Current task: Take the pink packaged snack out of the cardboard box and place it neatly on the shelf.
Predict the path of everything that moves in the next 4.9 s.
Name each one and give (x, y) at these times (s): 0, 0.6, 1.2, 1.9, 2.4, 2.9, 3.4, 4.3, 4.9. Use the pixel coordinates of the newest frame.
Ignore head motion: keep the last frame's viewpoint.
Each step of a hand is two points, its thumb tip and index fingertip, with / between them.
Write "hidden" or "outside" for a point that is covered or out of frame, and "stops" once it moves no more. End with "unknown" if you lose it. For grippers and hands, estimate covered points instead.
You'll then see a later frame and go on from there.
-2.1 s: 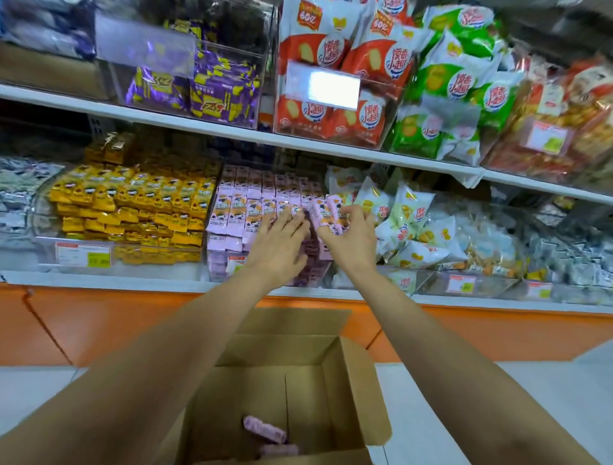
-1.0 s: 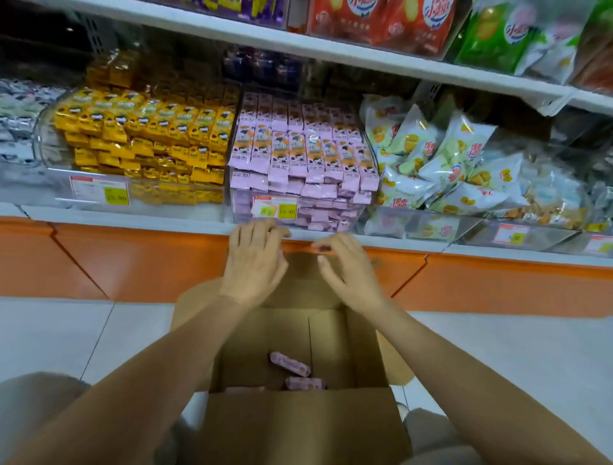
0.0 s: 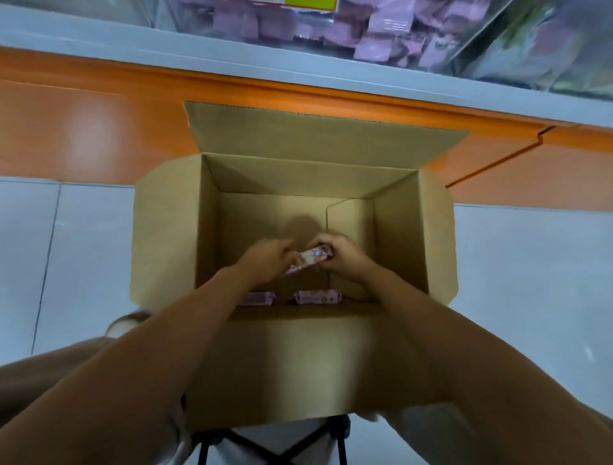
pink snack packet: (307, 258) (292, 258) (307, 231) (310, 217) (278, 141) hidden outside outside outside
pink snack packet: (317, 297) (317, 296) (330, 233) (351, 227) (339, 168) hidden hidden outside outside
left hand: (296, 252)/(295, 245) (286, 270)/(283, 259) (308, 250)/(306, 239) (324, 245)/(326, 220) (350, 212)/(328, 172) unknown
right hand: (316, 265)/(311, 252) (326, 298)/(320, 289) (323, 217)/(337, 210) (347, 220)/(346, 203) (358, 201)/(368, 170) unknown

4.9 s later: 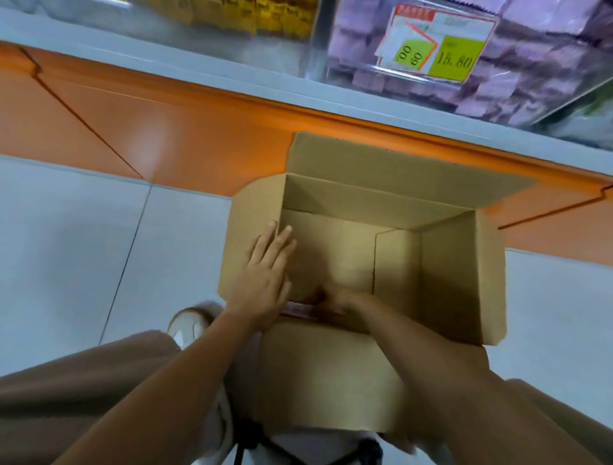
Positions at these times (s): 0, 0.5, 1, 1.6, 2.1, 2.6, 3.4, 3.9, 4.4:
pink snack packet: (300, 310) (360, 262) (407, 184) outside outside outside outside outside outside
left hand: (286, 274)/(292, 242) (339, 269)/(335, 264) (393, 229)/(395, 231) outside outside outside outside outside outside
right hand: (311, 313)/(310, 309) (371, 238)/(370, 251) (381, 260)/(416, 189) outside outside outside outside outside outside

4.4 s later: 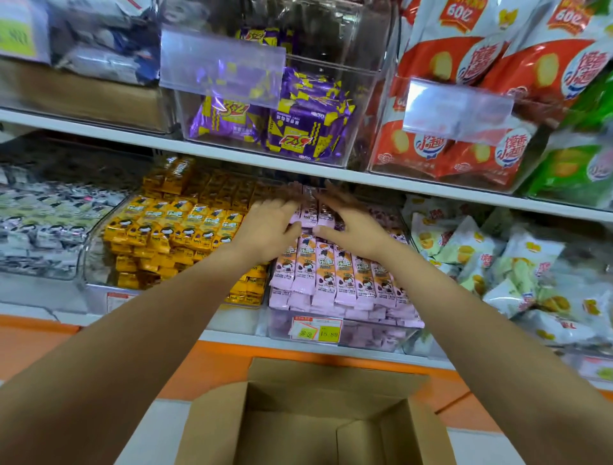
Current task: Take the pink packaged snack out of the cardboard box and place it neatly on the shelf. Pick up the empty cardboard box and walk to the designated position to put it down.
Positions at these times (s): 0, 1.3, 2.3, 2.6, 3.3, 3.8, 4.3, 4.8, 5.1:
open brown cardboard box: (324, 427) (324, 427) (324, 427) (324, 427) (285, 459) outside outside outside outside
left hand: (299, 218)/(299, 200) (324, 293)/(318, 246) (332, 447)/(335, 396) outside outside outside outside outside outside
right hand: (313, 227)/(314, 189) (343, 293)/(343, 250) (401, 427)/(405, 372) outside outside outside outside outside outside

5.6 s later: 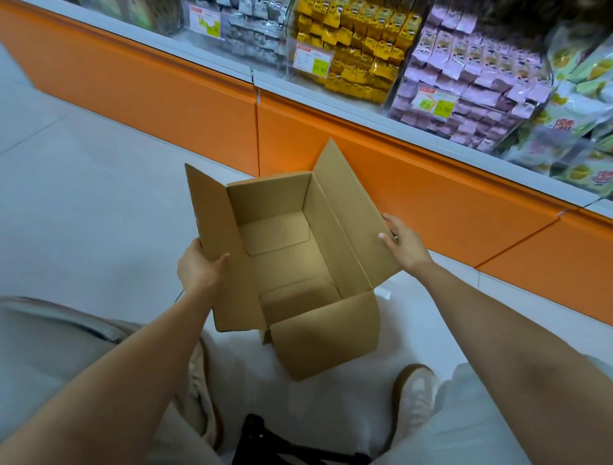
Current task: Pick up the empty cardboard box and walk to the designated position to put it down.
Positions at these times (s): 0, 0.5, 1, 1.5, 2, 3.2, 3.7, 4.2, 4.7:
open brown cardboard box: (285, 254) (284, 236) (276, 217) (227, 108) outside hidden outside outside outside
left hand: (227, 252)/(212, 247) (212, 232)/(195, 230) (208, 229)/(196, 231) (91, 131)/(69, 134) unknown
right hand: (381, 234)/(379, 217) (353, 221)/(358, 205) (351, 216)/(353, 208) (349, 112)/(337, 99) outside outside outside outside outside

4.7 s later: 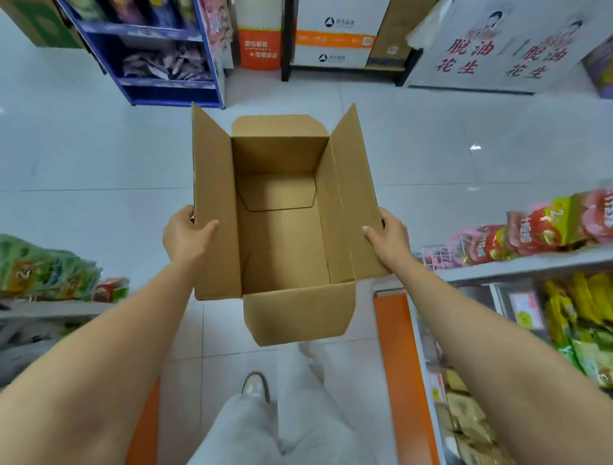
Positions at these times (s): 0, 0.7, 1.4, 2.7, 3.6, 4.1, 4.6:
open brown cardboard box: (284, 222) (302, 67) outside outside (312, 16) (291, 60) (274, 72)
left hand: (215, 220)/(208, 220) (249, 51)/(239, 55) outside outside (311, 35)/(311, 40) (297, 77)/(296, 81) (286, 91)/(285, 92)
right hand: (366, 226)/(366, 212) (365, 76)/(365, 69) (368, 1)/outside outside outside (306, 37)/(302, 38) (293, 51)/(294, 53)

